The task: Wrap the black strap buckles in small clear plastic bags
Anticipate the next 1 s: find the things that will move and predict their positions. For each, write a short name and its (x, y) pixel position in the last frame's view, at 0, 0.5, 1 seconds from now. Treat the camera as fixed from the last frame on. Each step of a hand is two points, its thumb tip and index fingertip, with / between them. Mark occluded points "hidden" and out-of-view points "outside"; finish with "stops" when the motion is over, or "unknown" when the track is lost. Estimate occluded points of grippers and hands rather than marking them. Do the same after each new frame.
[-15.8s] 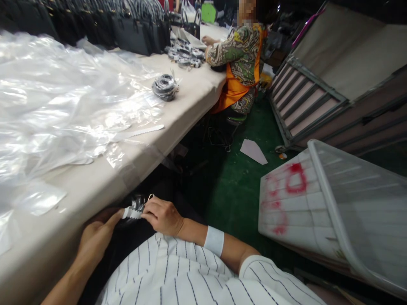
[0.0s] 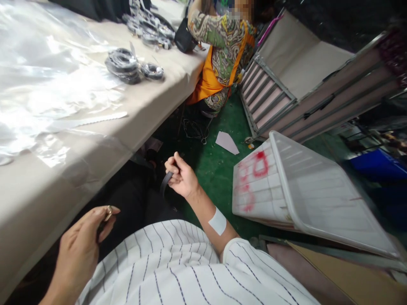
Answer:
black strap with gold buckle: (165, 182) (167, 179) (169, 231)
right hand: (174, 152)/(169, 163) (196, 127)/(192, 135) (210, 147)/(208, 149)

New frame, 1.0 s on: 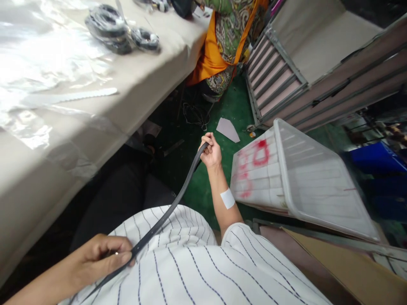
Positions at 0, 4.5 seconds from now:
black strap with gold buckle: (167, 215) (31, 227)
left hand: (129, 249)/(116, 269) (16, 219)/(49, 189)
right hand: (211, 132)/(209, 134) (139, 216)/(127, 208)

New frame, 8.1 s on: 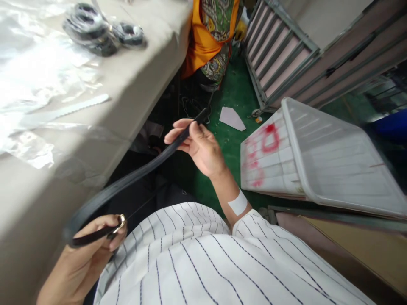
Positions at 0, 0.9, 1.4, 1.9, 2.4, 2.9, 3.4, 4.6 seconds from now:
black strap with gold buckle: (124, 182) (116, 205) (128, 211) (162, 191) (165, 192) (164, 191) (164, 193) (162, 202)
left hand: (116, 225)/(118, 221) (84, 221)/(94, 207) (115, 227)/(110, 220) (147, 210)/(146, 203) stops
right hand: (195, 121)/(174, 127) (184, 175)/(175, 169) (171, 178)/(166, 172) (143, 200)/(143, 201) (157, 194)/(158, 202) (152, 198)/(153, 203) (156, 196)/(154, 202) (143, 214)/(146, 209)

